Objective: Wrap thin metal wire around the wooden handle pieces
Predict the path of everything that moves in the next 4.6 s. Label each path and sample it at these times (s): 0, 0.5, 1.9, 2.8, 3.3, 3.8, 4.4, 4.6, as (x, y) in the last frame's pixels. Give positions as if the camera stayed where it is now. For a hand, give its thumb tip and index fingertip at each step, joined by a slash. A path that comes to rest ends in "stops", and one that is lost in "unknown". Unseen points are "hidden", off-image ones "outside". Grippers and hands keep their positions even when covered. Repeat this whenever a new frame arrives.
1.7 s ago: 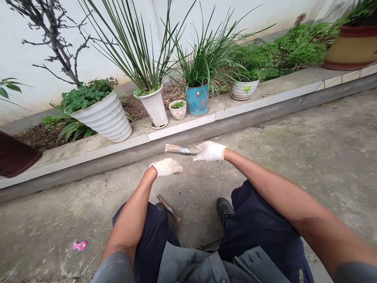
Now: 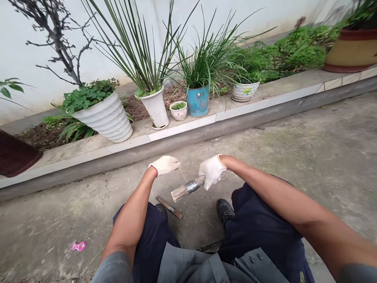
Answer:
wooden handle piece with thick wire coil: (194, 185) (191, 157) (188, 150) (191, 155) (192, 170) (193, 160) (191, 176) (196, 180)
thin metal wire: (183, 175) (185, 163) (182, 160) (183, 167) (183, 171) (187, 167) (182, 173) (186, 175)
left hand: (180, 165)/(175, 171) (185, 174)/(180, 178) (186, 174)/(181, 180) unknown
right hand: (208, 190)/(211, 184) (200, 165)/(203, 161) (191, 160)/(196, 159) (199, 164)/(201, 159) (201, 180)/(204, 176) (200, 168)/(202, 163) (203, 184)/(206, 180) (209, 184)/(211, 179)

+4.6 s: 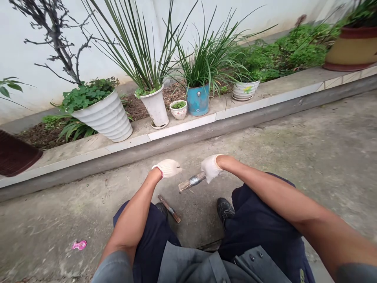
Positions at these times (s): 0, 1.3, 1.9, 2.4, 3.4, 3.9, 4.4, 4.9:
wooden handle piece with thick wire coil: (196, 179) (192, 159) (191, 170) (194, 161) (197, 176) (187, 148) (192, 184) (188, 153)
thin metal wire: (186, 174) hidden (183, 168) (187, 166) (188, 175) (184, 157) (188, 177) (186, 161)
right hand: (209, 183)/(211, 178) (202, 167)/(203, 162) (202, 178)/(205, 175) (203, 169)/(204, 164) (205, 183)/(206, 179) (191, 157)/(196, 156) (206, 189)/(209, 184) (196, 161)/(199, 158)

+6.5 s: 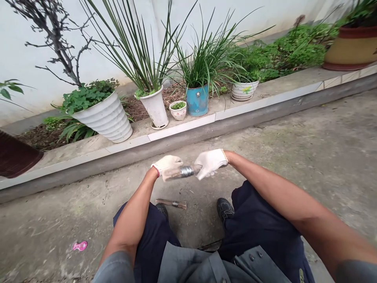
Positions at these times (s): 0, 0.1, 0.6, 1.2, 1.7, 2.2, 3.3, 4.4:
wooden handle piece with thick wire coil: (190, 171) (192, 180) (190, 163) (188, 146) (195, 184) (190, 153) (187, 147) (188, 151)
thin metal wire: (184, 168) (185, 170) (187, 164) (184, 155) (188, 177) (186, 160) stops

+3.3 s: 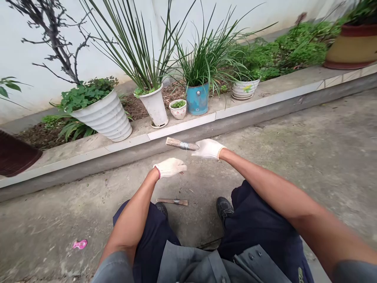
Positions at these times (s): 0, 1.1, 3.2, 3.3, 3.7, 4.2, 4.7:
wooden handle piece with thick wire coil: (187, 146) (188, 150) hidden (190, 154) (189, 169) (192, 162) (186, 161)
thin metal wire: (185, 156) (186, 159) (186, 165) (185, 163) (183, 169) (185, 167) (181, 165)
left hand: (186, 168)/(181, 175) (187, 168)/(181, 175) (183, 172)/(180, 170) (183, 173)/(179, 173) (180, 171)/(175, 172) (183, 176)/(177, 180) (179, 172)/(175, 173)

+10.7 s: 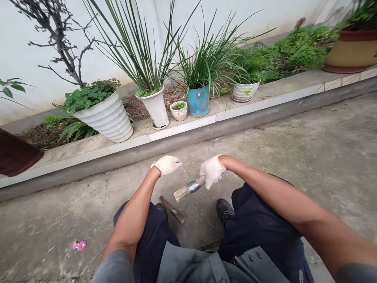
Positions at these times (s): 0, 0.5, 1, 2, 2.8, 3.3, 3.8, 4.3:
wooden handle piece with thick wire coil: (195, 185) (191, 151) (195, 178) (192, 171) (189, 151) (194, 182) (193, 154) (192, 169)
thin metal wire: (186, 173) (186, 161) (185, 170) (184, 169) (183, 160) (184, 172) (187, 162) (185, 167)
left hand: (181, 163)/(176, 169) (185, 172)/(179, 176) (181, 164)/(176, 169) (181, 166)/(177, 170) (184, 169)/(176, 173) (182, 162)/(177, 167) (184, 170)/(178, 175) (183, 163)/(180, 165)
right hand: (210, 190)/(213, 184) (199, 158)/(204, 156) (207, 185)/(209, 181) (202, 180)/(205, 176) (194, 160)/(202, 158) (208, 187)/(211, 182) (201, 161)/(205, 157) (201, 179)/(205, 175)

